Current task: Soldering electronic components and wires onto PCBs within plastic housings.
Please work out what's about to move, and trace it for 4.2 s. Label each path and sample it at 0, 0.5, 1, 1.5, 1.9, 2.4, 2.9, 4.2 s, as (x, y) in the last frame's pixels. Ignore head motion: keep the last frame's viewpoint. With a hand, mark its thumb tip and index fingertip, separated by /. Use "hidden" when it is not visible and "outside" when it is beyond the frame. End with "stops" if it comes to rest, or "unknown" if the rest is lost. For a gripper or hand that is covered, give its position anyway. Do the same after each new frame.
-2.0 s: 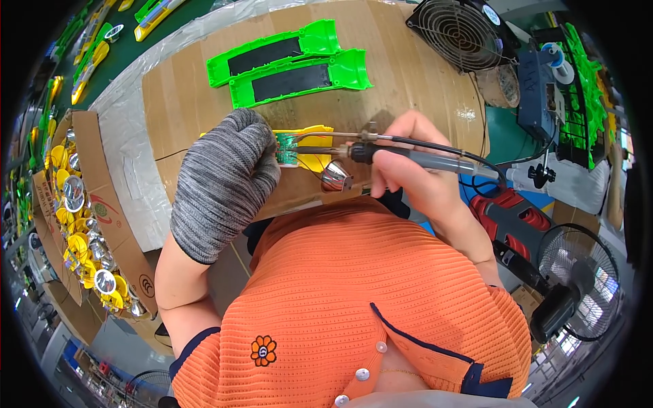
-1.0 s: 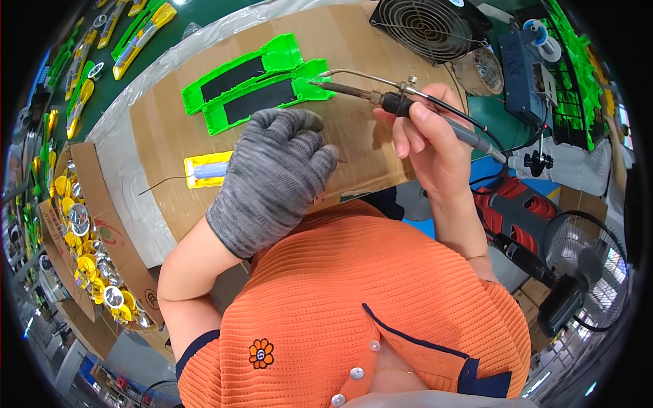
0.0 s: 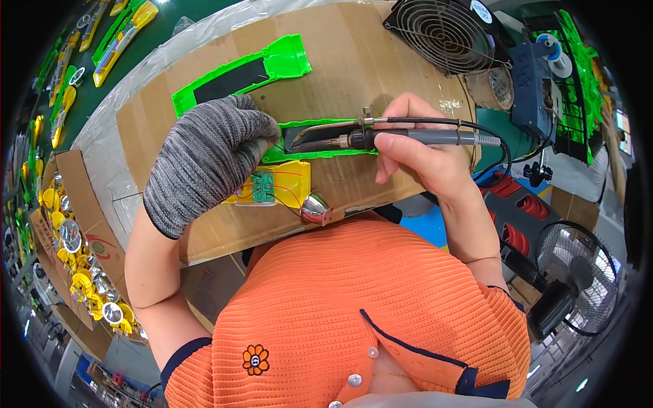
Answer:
soldering iron: (383, 139) (377, 140) (378, 136) (399, 133) (427, 143) (424, 140) (451, 142) (439, 148)
green housing with black panel: (316, 141) (314, 140) (317, 140) (322, 139) (330, 138) (332, 134) (333, 135) (338, 136)
left hand: (260, 142)/(267, 132) (263, 139)/(271, 130) (263, 138)/(271, 131) (265, 140)/(271, 130) (258, 143)/(267, 129) (293, 175)/(298, 163) (339, 144)/(318, 138) (330, 150)/(330, 140)
right hand: (380, 141)/(385, 133) (373, 143)/(378, 133) (375, 138)/(381, 130) (403, 130)/(405, 126) (436, 141)/(435, 131) (434, 137)/(428, 134) (463, 139)/(457, 142) (441, 148)/(443, 142)

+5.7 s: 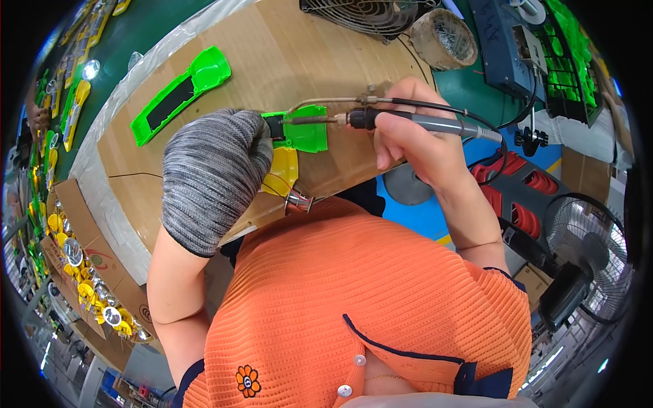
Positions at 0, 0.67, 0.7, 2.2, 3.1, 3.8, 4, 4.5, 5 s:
soldering iron: (386, 120) (329, 82) (332, 84) (375, 138) (320, 163) (319, 162) (338, 147) (374, 100) (386, 98)
yellow flashlight housing with circuit board: (278, 171) (247, 151) (248, 151) (210, 173) (226, 165) (226, 165) (227, 166) (225, 168) (201, 161)
green housing with black panel: (271, 130) (232, 109) (233, 110) (213, 123) (213, 123) (213, 123) (213, 123) (219, 129) (189, 143)
left hand: (262, 140)/(254, 137) (223, 125)/(219, 120) (222, 125)/(217, 119) (151, 205)/(140, 185) (209, 185)/(211, 175) (210, 184)/(211, 174) (210, 184)/(211, 174) (198, 141)/(205, 110) (181, 188)/(174, 146)
right hand: (382, 122)/(386, 116) (332, 80)/(329, 79) (332, 81)/(329, 79) (387, 141)/(386, 126) (317, 160)/(327, 150) (313, 166)/(325, 155) (337, 149)/(343, 134) (382, 102)/(385, 94) (392, 99)/(399, 92)

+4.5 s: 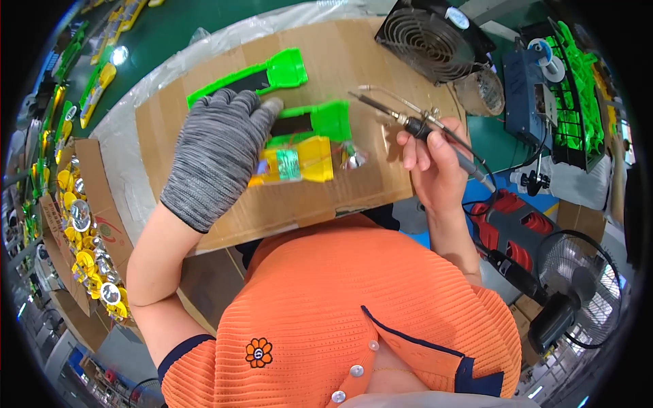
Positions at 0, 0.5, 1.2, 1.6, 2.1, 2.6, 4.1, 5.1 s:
soldering iron: (426, 133) (434, 133) (431, 130) (432, 125) (440, 149) (370, 155) (425, 126) (405, 107)
yellow flashlight housing with circuit board: (281, 164) (261, 149) (150, 39) stops
green housing with black panel: (289, 125) (262, 128) (148, 32) stops
green housing with black panel: (248, 81) (248, 81) (248, 81) (248, 81) (248, 81) (248, 81) (248, 81) (290, 98)
yellow flashlight housing with circuit board: hidden outside outside outside (251, 154) (256, 154) (268, 155) (261, 166)
left hand: (261, 132)/(275, 105) (236, 173)/(246, 129) (135, 17)/(126, 13) (122, 14)/(110, 4) (231, 166)/(237, 135) (248, 161)/(249, 152) (258, 154)/(251, 152) (252, 109)/(256, 99)
right hand: (433, 136)/(435, 130) (439, 134)/(444, 129) (441, 129)/(443, 132) (444, 126)/(442, 131) (455, 153)/(453, 145) (371, 154)/(378, 144) (438, 126)/(440, 137) (419, 107)/(418, 101)

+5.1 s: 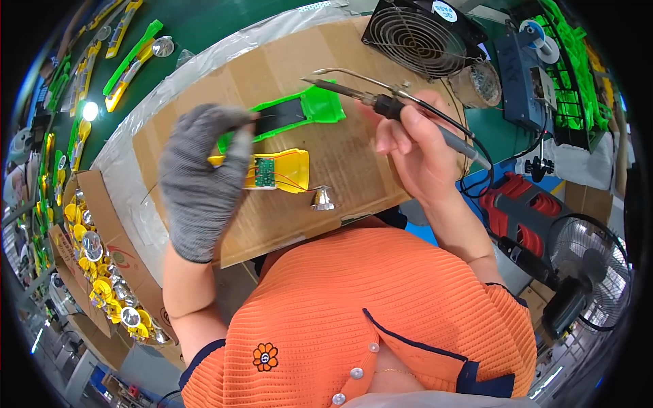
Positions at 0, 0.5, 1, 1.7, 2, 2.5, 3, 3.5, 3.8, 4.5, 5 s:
soldering iron: (400, 112) (393, 137) (375, 144) (374, 140) (384, 139) (411, 146) (421, 146) (435, 153) (427, 159) (426, 158) (435, 149)
green housing with black panel: (283, 114) (319, 143) (323, 143) (321, 142) (323, 142) (331, 141) (333, 141) (333, 139) (337, 140) stops
left hand: (246, 131)/(249, 120) (268, 144)/(274, 137) (268, 138)/(275, 133) (267, 139)/(276, 132) (267, 138)/(274, 131) (272, 140)/(280, 132) (272, 173)/(278, 156) (324, 151)/(321, 142) (328, 149)/(326, 141) stops
right hand: (414, 111)/(413, 104) (396, 137)/(397, 128) (369, 145)/(377, 140) (370, 141)/(377, 140) (382, 137)/(387, 134) (413, 148)/(418, 139) (430, 146)/(428, 142) (441, 149)/(440, 149) (424, 157)/(432, 153) (424, 158)/(429, 156) (438, 151)/(438, 147)

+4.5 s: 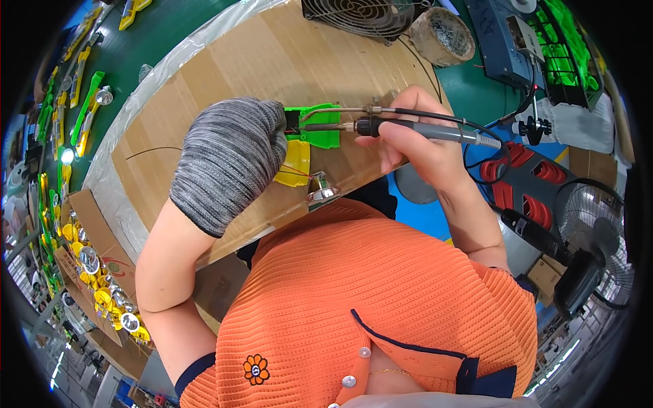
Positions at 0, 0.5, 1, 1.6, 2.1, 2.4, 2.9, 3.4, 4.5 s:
soldering iron: (388, 128) (395, 115) (360, 90) (364, 143) (346, 164) (339, 165) (336, 165) (367, 136) (394, 99)
green housing with black panel: (290, 122) (290, 122) (256, 109) (234, 119) (234, 119) (234, 119) (234, 119) (234, 119) (114, 58)
yellow flashlight housing with circuit board: (291, 164) (291, 164) (263, 148) (230, 166) (240, 160) (240, 160) (240, 159) (241, 159) (120, 63)
left hand: (277, 132)/(277, 123) (278, 132)/(275, 126) (243, 123)/(238, 120) (163, 182)/(158, 164) (228, 181)/(229, 168) (230, 180)/(230, 169) unknown
right hand: (385, 127)/(392, 125) (397, 116)/(398, 112) (358, 85)/(365, 80) (363, 142)/(368, 129) (340, 167)/(349, 151) (331, 169)/(340, 153) (325, 174)/(334, 157) (365, 142)/(374, 127) (401, 99)/(403, 96)

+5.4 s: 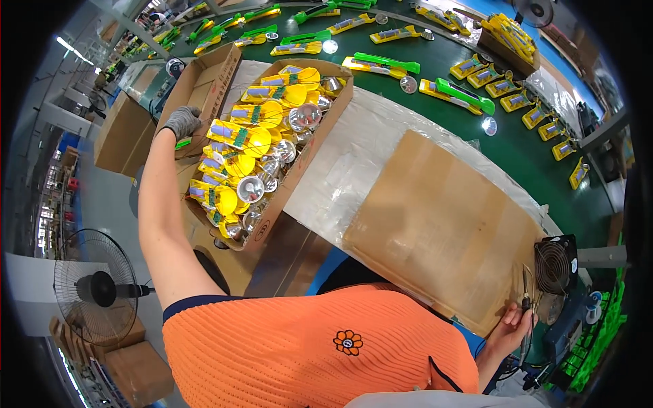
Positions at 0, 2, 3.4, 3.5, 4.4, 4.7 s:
soldering iron: (527, 306) (519, 326) (519, 315) stops
pair of green housings: (183, 144) (495, 213) stops
shallow cardboard box: (199, 102) hidden (489, 9) (557, 147) hidden hidden
left hand: (203, 122)/(198, 116) (476, 198)/(503, 173) (229, 230)/(227, 155) (296, 315)/(324, 241) unknown
right hand: (531, 311)/(527, 315) (518, 318)/(519, 319) (520, 307)/(519, 307) (522, 308)/(521, 308) (522, 311)/(521, 309) (522, 318)/(524, 318)

